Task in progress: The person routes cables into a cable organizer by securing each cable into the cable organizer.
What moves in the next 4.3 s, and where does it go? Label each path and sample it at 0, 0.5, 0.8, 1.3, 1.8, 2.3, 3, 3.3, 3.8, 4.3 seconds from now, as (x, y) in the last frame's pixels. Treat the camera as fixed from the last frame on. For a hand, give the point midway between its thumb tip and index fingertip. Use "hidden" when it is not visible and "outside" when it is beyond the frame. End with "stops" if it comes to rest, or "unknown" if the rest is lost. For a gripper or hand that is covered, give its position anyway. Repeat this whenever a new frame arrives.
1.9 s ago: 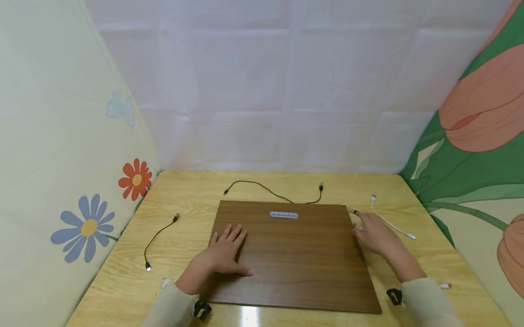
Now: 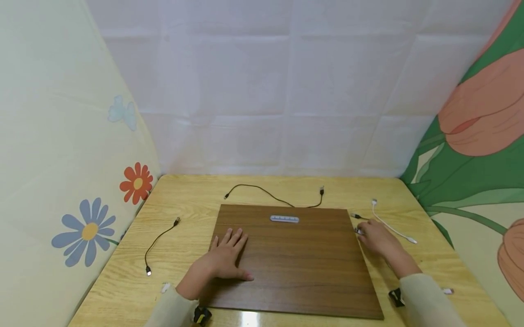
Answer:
white USB cable: (387, 264) (388, 268) (390, 271) (376, 267) (359, 251) (345, 229) (326, 225) (313, 226) (300, 223) (298, 224)
right hand: (363, 236) (365, 236) (369, 230) (371, 217) (365, 205) (362, 196) (341, 191) (327, 192) (315, 191) (310, 187)

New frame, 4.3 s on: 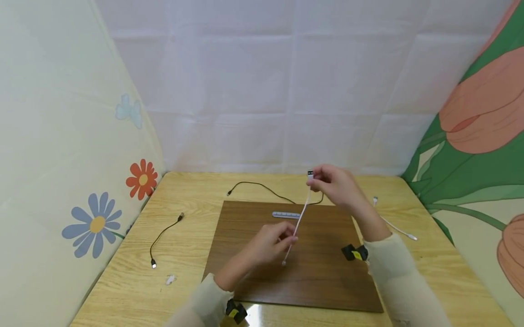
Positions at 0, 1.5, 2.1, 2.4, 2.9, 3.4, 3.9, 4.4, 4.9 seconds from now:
white USB cable: (300, 218) (297, 243) (298, 245) (298, 246) (299, 248) (299, 251) stops
left hand: (300, 242) (299, 269) (298, 273) (298, 275) (302, 277) (299, 273) (286, 264) (254, 251) (251, 253)
right hand: (312, 182) (298, 209) (298, 212) (298, 212) (297, 212) (298, 212) (308, 210) (331, 199) (356, 199)

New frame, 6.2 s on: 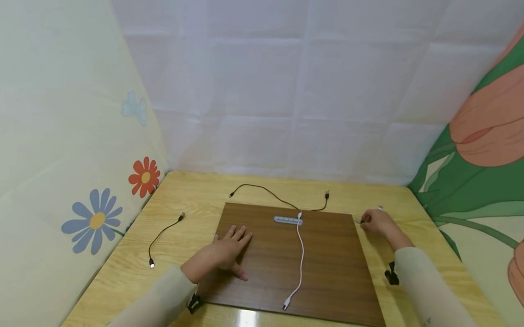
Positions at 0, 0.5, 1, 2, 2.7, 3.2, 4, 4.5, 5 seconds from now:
short black USB cable: (363, 223) (365, 218) (390, 231) (363, 201) (344, 201) (329, 205) (302, 210) (294, 211) (294, 218)
right hand: (368, 225) (371, 221) (374, 209) (361, 184) (344, 183) (328, 185) (300, 192) (293, 193) (299, 198)

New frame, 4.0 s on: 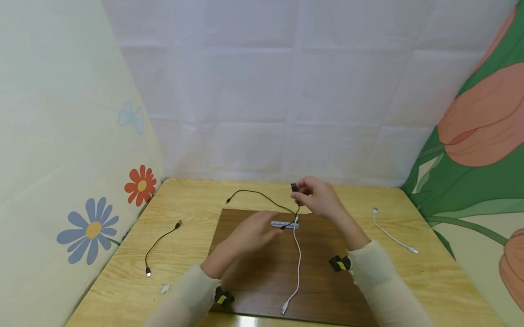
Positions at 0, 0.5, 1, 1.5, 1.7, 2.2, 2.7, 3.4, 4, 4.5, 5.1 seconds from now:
short black USB cable: (297, 212) (289, 213) (290, 220) (286, 235) (286, 237) stops
left hand: (283, 225) (291, 231) (287, 245) (282, 260) (282, 261) (286, 263) stops
right hand: (296, 195) (288, 196) (295, 201) (290, 218) (290, 219) (290, 221) (289, 221) (289, 220) (289, 220) (289, 221) (294, 212)

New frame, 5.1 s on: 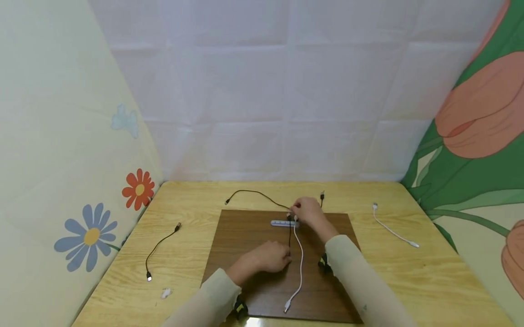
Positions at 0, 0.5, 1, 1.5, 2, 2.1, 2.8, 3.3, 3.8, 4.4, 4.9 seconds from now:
white USB cable: (390, 230) (390, 230) (390, 230) (390, 230) (390, 230) (390, 230) (390, 230) (390, 230) (374, 204) stops
left hand: (290, 264) (279, 264) (256, 252) unknown
right hand: (294, 211) (317, 200) (340, 198) (356, 200) (366, 200) (368, 201) (376, 202) (383, 205) (383, 215) stops

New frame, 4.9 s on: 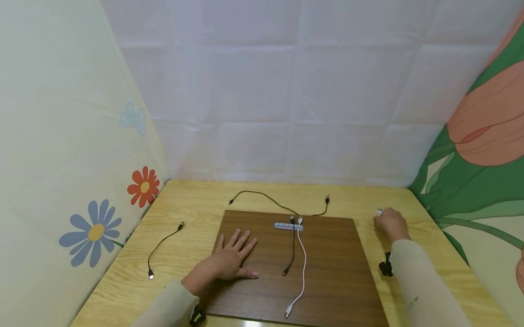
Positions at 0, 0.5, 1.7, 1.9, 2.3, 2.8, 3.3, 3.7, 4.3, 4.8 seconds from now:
white USB cable: (380, 212) (374, 213) (380, 203) (383, 194) (383, 182) (364, 202) (352, 204) (342, 204) (326, 206) (312, 210)
right hand: (387, 223) (384, 225) (389, 204) (389, 195) (388, 182) (375, 174) (360, 176) (352, 177) (334, 178) (321, 181)

